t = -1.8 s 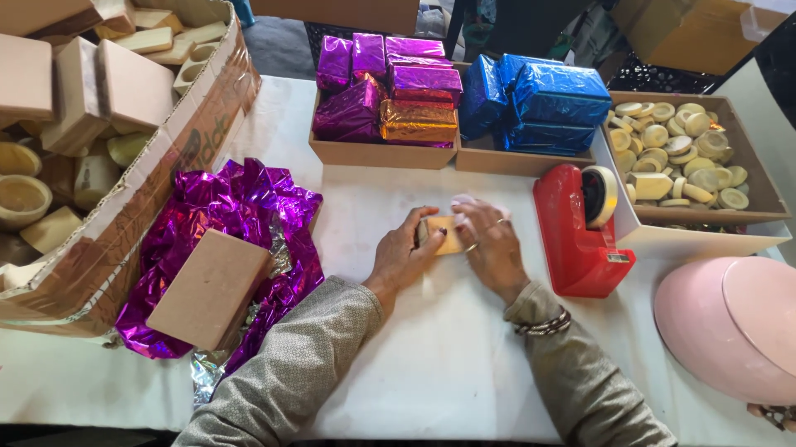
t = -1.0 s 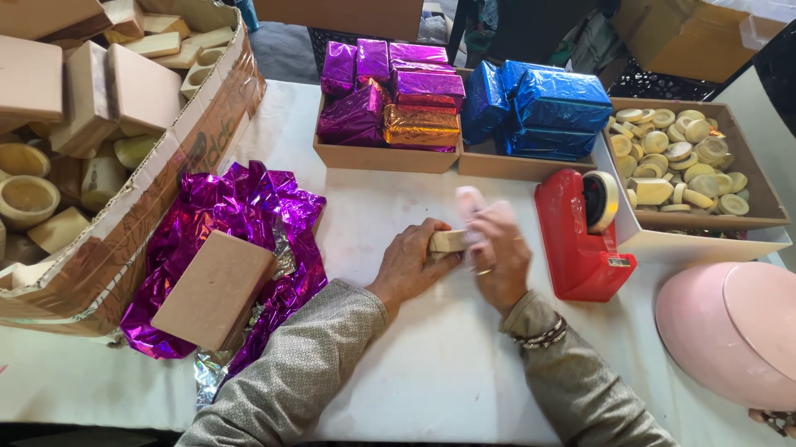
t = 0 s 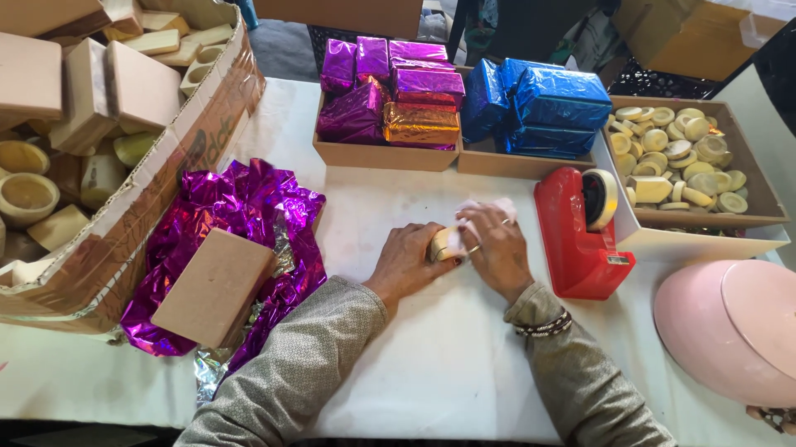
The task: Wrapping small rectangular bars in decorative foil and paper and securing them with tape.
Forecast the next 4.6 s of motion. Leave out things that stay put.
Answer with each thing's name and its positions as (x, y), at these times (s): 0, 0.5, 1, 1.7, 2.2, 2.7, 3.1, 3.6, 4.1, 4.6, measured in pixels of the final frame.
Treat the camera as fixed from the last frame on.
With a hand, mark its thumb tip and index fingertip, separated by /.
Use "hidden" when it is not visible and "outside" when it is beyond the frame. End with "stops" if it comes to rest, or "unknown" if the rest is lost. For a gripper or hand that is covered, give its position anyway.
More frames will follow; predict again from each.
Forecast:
pale pink cloth: (484, 217) (457, 226) (496, 213) (482, 216) (490, 216) (484, 220) (465, 223) (484, 218) (492, 216) (484, 218)
right hand: (462, 233)/(458, 216) (439, 250)/(439, 223) (496, 214)/(494, 202) (480, 225)/(483, 209) (501, 210)/(497, 206) (486, 216)/(485, 209) (446, 242)/(449, 223) (476, 219)/(482, 204) (494, 213)/(487, 210) (461, 230)/(461, 217)

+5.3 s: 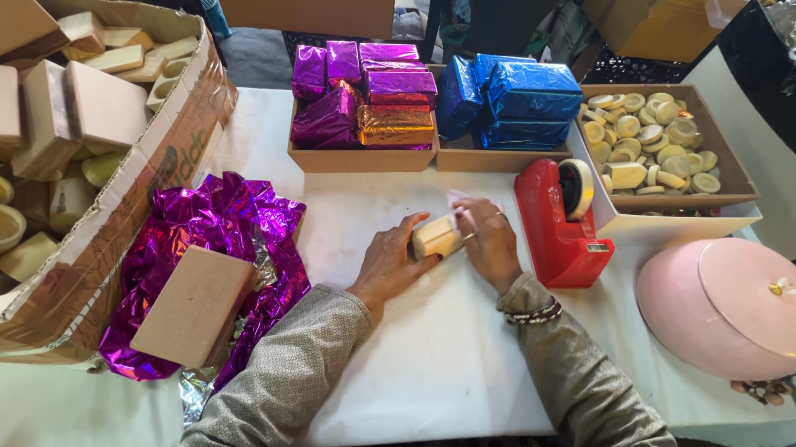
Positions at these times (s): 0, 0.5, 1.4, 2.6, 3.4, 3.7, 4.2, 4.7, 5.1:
small cream rectangular bar: (439, 236) (424, 233) (436, 229) (461, 238) (461, 236) (452, 243) (445, 243) (436, 242) (447, 233)
pale pink cloth: (461, 209) (445, 207) (464, 194) (438, 225) (440, 228) (465, 218) (447, 232) (444, 217) (468, 212)
left hand: (438, 260)/(426, 216) (428, 244)/(423, 210) (431, 245)/(424, 215) (441, 263)/(430, 243) (438, 263)/(427, 250) (446, 265)/(431, 244) (443, 262)/(429, 241) (443, 252)/(429, 231) (439, 252)/(425, 230)
right hand: (457, 219)/(454, 204) (434, 240)/(427, 214) (460, 216)/(461, 201) (433, 238)/(432, 221) (427, 250)/(424, 225) (469, 214)/(467, 210) (448, 228)/(446, 219) (446, 233)/(450, 209) (478, 207)/(474, 201)

